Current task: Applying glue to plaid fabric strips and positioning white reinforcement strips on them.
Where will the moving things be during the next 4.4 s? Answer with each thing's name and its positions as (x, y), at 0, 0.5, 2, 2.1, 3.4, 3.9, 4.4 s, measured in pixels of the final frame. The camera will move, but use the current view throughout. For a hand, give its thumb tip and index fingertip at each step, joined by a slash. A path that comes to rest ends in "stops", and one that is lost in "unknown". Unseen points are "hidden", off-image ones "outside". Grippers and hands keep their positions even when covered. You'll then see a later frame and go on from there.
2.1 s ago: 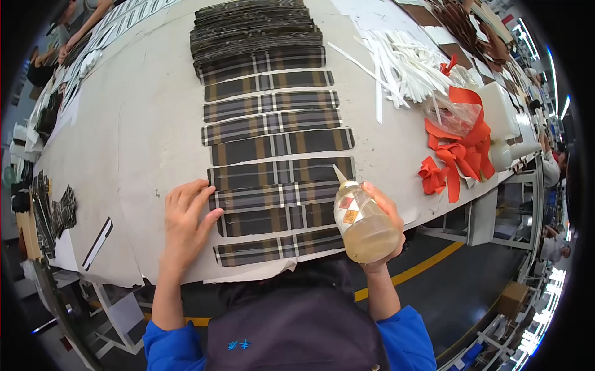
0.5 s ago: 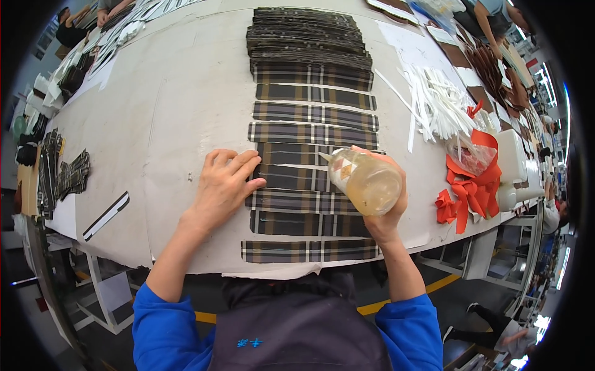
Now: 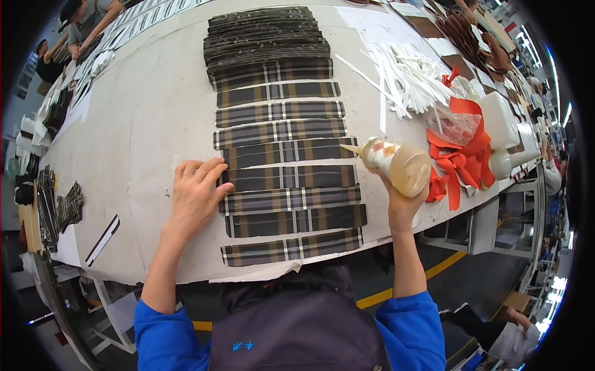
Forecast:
glue squeeze bottle with amber glue: (396, 164) (502, 153) (386, 122) (391, 123) hidden hidden hidden
left hand: (227, 186)/(224, 166) (224, 181)/(219, 167) (217, 158)/(216, 145) (217, 156)/(216, 145) (207, 147)/(210, 140) (206, 137)/(207, 133) (243, 127)/(242, 125)
right hand: (381, 174)/(406, 152) (513, 172)/(498, 135) (369, 133)/(390, 109) (377, 131)/(397, 108) unknown

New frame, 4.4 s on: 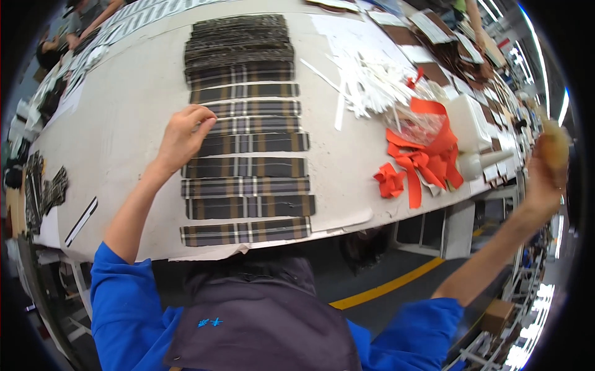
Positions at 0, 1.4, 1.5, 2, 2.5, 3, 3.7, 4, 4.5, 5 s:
glue squeeze bottle with amber glue: hidden (276, 94) (287, 95) (348, 105) (507, 150) (247, 73) (270, 78) (315, 84) (398, 107) (428, 59)
left hand: (215, 119)/(216, 117) (191, 145)/(197, 134) (191, 145)/(196, 134) (188, 139)/(194, 132) (189, 133)/(194, 129) (191, 130)/(199, 115) (191, 127)/(198, 115) (191, 126)/(198, 117) (192, 119)/(198, 115) (185, 116)/(192, 109)

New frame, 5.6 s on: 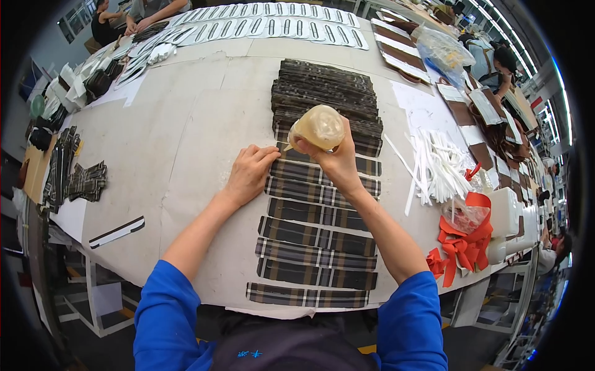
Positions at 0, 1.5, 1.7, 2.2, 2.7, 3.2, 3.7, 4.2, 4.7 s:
glue squeeze bottle with amber glue: (317, 129) (545, 294) hidden (459, 248) (458, 253) stops
white reinforcement strip: (399, 156) (399, 156) (399, 156) (399, 156) (392, 151) (382, 207) (338, 330) (311, 320) (315, 300)
left hand: (269, 163)/(277, 154) (263, 158)/(272, 150) (256, 152)/(263, 141) (218, 194)/(222, 188) (221, 255)/(219, 252) (275, 273)/(273, 266) (337, 309)/(345, 298) (263, 311)/(263, 305) (253, 293)/(251, 291)
right hand: (299, 144)/(318, 115) (540, 304)/(548, 285) unknown

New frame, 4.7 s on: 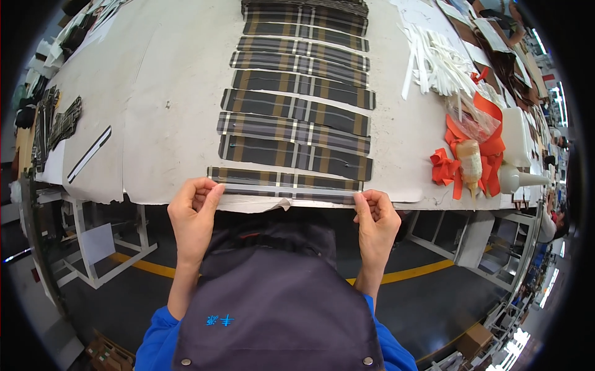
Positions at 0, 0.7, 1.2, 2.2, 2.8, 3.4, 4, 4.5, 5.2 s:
white reinforcement strip: (290, 189) (282, 185) (280, 184) (282, 184) (279, 183) (274, 184) (280, 184) (287, 185) (287, 185)
left hand: (217, 186)/(215, 184) (216, 181)/(213, 181) (215, 180)/(213, 182) (214, 179)/(211, 182) (217, 179)/(213, 181) (251, 212)/(245, 188) (242, 205)/(235, 185) (219, 191)/(221, 182) (227, 163)/(233, 153)
right hand: (358, 195)/(359, 197) (353, 190)/(359, 194) (354, 189)/(359, 196) (352, 190)/(357, 193) (303, 205)/(292, 187) (300, 201)/(284, 185) (355, 207)/(352, 192) (419, 69)/(422, 72) (479, 76)/(477, 74)

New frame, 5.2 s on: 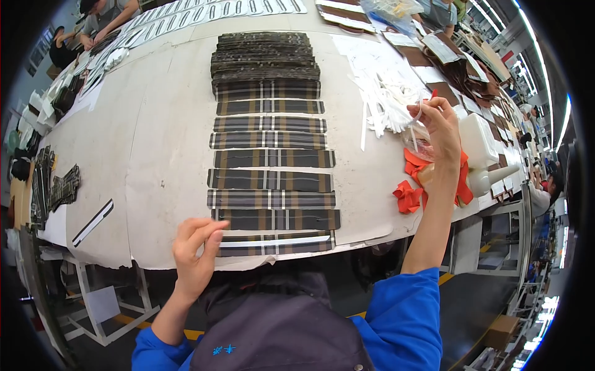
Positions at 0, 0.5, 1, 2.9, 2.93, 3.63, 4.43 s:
white reinforcement strip: (414, 122) (280, 189) (275, 236) (269, 217) stops
left hand: (219, 232)/(222, 224) (280, 179)/(292, 172) (222, 235)/(223, 232) (217, 219)/(213, 221) (218, 219)/(214, 221) (214, 218)/(211, 220) (214, 216)/(210, 217)
right hand: (422, 105)/(420, 103) (328, 209)/(323, 195) (331, 233)/(333, 232) (336, 218)/(339, 218) (336, 218)/(340, 218) (333, 217)/(337, 219) (334, 214)/(335, 215)

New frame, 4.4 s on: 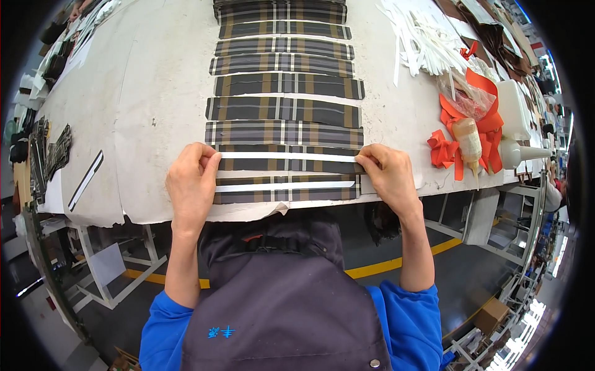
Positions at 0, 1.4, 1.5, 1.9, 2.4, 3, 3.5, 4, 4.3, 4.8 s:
white reinforcement strip: (397, 63) (397, 63) (397, 63) (397, 63) (397, 63) (412, 65) (422, 67) (395, 58) (294, 116) (288, 149)
left hand: (215, 154)/(210, 156) (239, 184)/(254, 160) (237, 183)/(250, 161) (238, 183)/(248, 165) (238, 177)/(244, 167) (232, 179)/(227, 178) (280, 162)/(275, 162) (329, 134)/(325, 114) (281, 102)/(293, 106) (231, 146)/(236, 141)
right hand: (361, 157)/(362, 159) (363, 183)/(357, 165) (371, 183)/(365, 164) (370, 184)/(363, 164) (407, 188)/(405, 175) (390, 51)/(396, 51) (426, 57)/(425, 49) (384, 90)/(376, 98) (342, 140)/(339, 142) (362, 153)/(363, 152)

